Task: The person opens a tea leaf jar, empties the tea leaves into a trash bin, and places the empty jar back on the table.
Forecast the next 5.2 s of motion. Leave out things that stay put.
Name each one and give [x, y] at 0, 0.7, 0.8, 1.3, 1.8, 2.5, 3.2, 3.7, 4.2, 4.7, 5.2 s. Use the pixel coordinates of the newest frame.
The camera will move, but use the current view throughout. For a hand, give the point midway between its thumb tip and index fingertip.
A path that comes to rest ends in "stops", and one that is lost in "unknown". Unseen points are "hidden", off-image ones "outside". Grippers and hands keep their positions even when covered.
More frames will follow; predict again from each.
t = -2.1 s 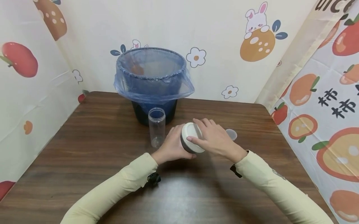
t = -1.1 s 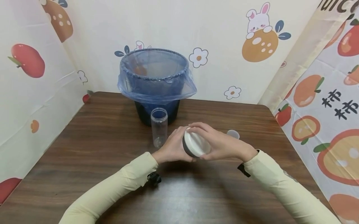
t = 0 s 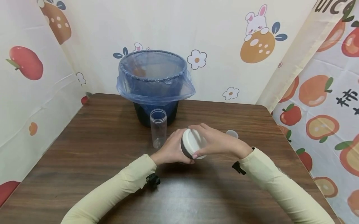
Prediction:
wide clear plastic tea jar: [184, 147] [184, 150] [184, 150] [183, 151] [183, 152] [183, 153] [182, 153] [185, 152] [190, 151] stops
white round jar lid: [194, 143] [194, 145] [194, 145] [192, 145] [192, 148] [192, 147] [192, 150] [195, 148] [205, 132] [208, 129] [209, 133]
right hand: [191, 143] [191, 134] [191, 130] [187, 142] [191, 153] [187, 146] [192, 155] [195, 152] [204, 134] [207, 129] [206, 133]

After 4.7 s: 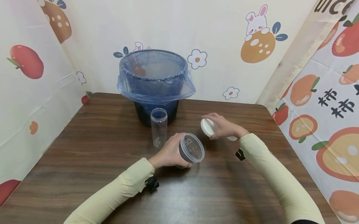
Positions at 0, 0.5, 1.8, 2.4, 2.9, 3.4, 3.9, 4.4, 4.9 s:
wide clear plastic tea jar: [190, 149] [191, 150] [192, 146] [194, 117] [184, 86] [162, 58] [146, 42] [143, 45] [147, 51]
dark tea leaves: [188, 151] [188, 152] [190, 147] [191, 121] [181, 94] [159, 70] [144, 56] [141, 57] [142, 65]
left hand: [190, 151] [191, 152] [192, 148] [195, 117] [185, 82] [163, 51] [149, 36] [147, 41] [148, 49]
right hand: [207, 128] [206, 132] [205, 124] [206, 85] [204, 72] [201, 62] [193, 55] [185, 54] [185, 61]

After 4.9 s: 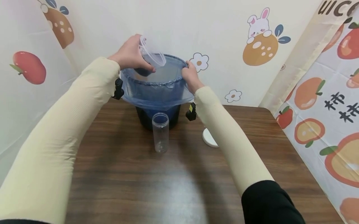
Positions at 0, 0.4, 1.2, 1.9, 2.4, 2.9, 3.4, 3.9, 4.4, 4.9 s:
wide clear plastic tea jar: [149, 56] [148, 56] [147, 57] [148, 63] [152, 68] [152, 67] [149, 63] [150, 68] stops
dark tea leaves: [144, 70] [141, 70] [141, 67] [146, 71] [149, 76] [150, 76] [147, 70] [152, 76] [150, 76] [155, 77]
left hand: [150, 54] [149, 56] [146, 54] [147, 63] [150, 68] [150, 68] [146, 62] [149, 66] stops

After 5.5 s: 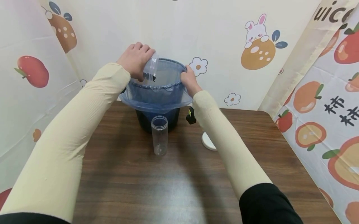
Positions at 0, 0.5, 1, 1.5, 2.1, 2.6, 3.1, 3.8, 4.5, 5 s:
wide clear plastic tea jar: [149, 67] [149, 68] [150, 69] [148, 68] [151, 69] [150, 68] [152, 72] [152, 68] [148, 59] [150, 58]
left hand: [147, 65] [147, 66] [145, 61] [146, 61] [150, 61] [149, 64] [152, 68] [151, 66] [149, 59] [150, 53]

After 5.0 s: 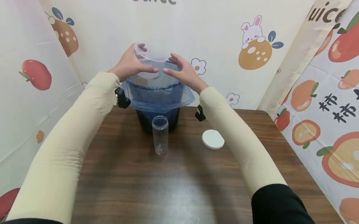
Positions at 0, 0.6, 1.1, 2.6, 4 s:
wide clear plastic tea jar: [150, 60] [166, 62] [179, 66] [197, 125] [191, 142]
left hand: [150, 55] [165, 54] [180, 62] [198, 125] [191, 144]
right hand: [168, 60] [172, 57] [187, 64] [204, 126] [198, 143]

